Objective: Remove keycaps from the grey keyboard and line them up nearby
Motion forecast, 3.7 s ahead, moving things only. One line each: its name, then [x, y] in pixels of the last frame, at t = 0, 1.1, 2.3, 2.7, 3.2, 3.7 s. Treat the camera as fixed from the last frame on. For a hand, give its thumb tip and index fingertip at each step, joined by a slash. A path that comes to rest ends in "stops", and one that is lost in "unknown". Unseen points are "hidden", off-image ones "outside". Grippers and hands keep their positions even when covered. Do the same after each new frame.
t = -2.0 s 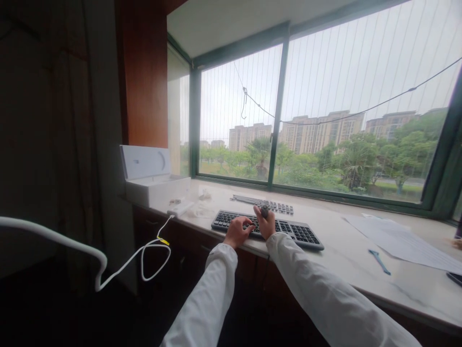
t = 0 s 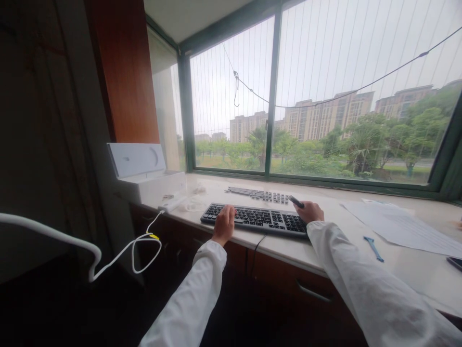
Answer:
left hand: [233, 209]/[237, 214] [246, 198]/[246, 197] [249, 197]/[249, 196] [248, 195]/[247, 194] [242, 188]/[242, 190] [235, 216]/[236, 214]

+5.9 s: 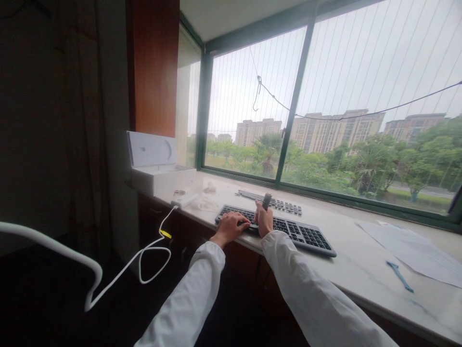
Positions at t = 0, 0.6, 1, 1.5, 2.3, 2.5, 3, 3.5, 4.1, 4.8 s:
dark grey keycap puller: [266, 202] [252, 215] [252, 215] [255, 216] [249, 219] [251, 217] [253, 216] [253, 216] [251, 218] [280, 209]
right hand: [255, 201]/[256, 212] [243, 212]/[247, 223] [244, 212]/[247, 223] [246, 211]/[250, 223] [242, 216]/[242, 223] [243, 215]/[244, 223] [245, 212]/[247, 223] [243, 214]/[246, 223] [243, 216]/[244, 223] [270, 202]/[272, 213]

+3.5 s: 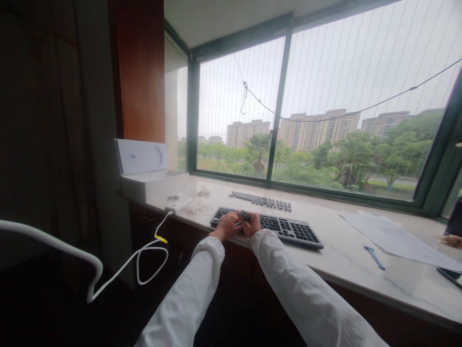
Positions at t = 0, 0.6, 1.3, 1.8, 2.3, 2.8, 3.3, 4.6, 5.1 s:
dark grey keycap puller: [245, 216] [244, 217] [270, 207] [255, 204] [244, 208] [252, 202] [236, 217] [253, 200] [249, 199]
left hand: [244, 224]/[242, 223] [242, 226]/[240, 220] [247, 226]/[247, 224] [246, 226]/[246, 224] [241, 225]/[243, 224] [241, 224]/[241, 224] [235, 222]/[235, 221] [245, 225]/[241, 223] [245, 226]/[243, 224]
right hand: [236, 214]/[239, 223] [236, 216]/[237, 222] [261, 201]/[263, 211] [250, 201]/[247, 210] [239, 207]/[240, 217] [245, 201]/[247, 213] [235, 221]/[233, 225] [246, 200]/[245, 211] [242, 201]/[244, 210]

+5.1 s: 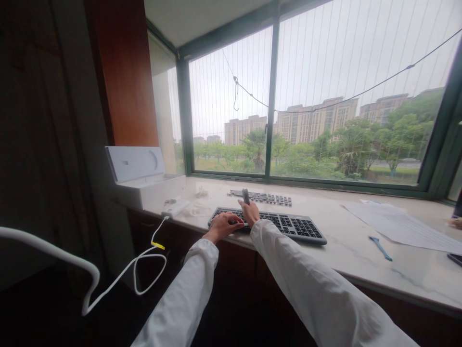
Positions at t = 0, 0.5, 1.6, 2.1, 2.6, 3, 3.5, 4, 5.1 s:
dark grey keycap puller: [246, 198] [242, 201] [234, 218] [246, 204] [246, 224] [244, 223] stops
right hand: [239, 200]/[241, 210] [237, 203]/[241, 214] [231, 218]/[231, 222] [242, 204]/[247, 215] [246, 227]/[245, 224] [249, 225]/[245, 223] [247, 226]/[246, 225] [242, 221]/[248, 223] [246, 223]/[246, 223]

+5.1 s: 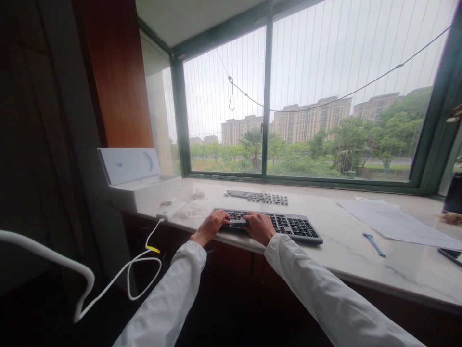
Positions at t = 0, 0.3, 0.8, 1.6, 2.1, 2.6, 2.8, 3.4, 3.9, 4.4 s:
dark grey keycap puller: [238, 224] [247, 212] [274, 209] [279, 211] [276, 213] [276, 209] [277, 206] [276, 211] stops
long grey spacebar keycap: hidden [234, 211] [264, 208] [268, 210] [265, 212] [265, 207] [253, 198] [247, 200] [246, 200] [241, 199]
left hand: [228, 221]/[231, 220] [224, 212]/[227, 211] [226, 225]/[229, 225] [246, 228]/[247, 229] [262, 214]/[262, 209] [261, 207]/[260, 207] [246, 199]/[245, 198] [240, 198]/[240, 197] stops
right hand: [243, 224]/[243, 224] [246, 214]/[251, 216] [275, 211]/[273, 210] [279, 213]/[277, 212] [275, 216]/[272, 214] [278, 209]/[273, 208] [282, 206]/[280, 210] [281, 208]/[284, 215] stops

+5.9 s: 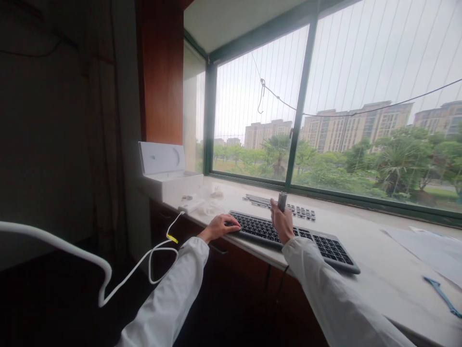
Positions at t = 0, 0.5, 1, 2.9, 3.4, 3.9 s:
dark grey keycap puller: hidden [258, 203] [257, 205] hidden [330, 214] [330, 224]
small grey keycap: hidden hidden hidden [231, 220] [229, 218] [235, 207]
left hand: [241, 229]/[240, 228] [238, 228]/[240, 227] [238, 228]/[240, 227] [234, 219]/[236, 219] [234, 219]/[234, 217] [239, 207]/[238, 207]

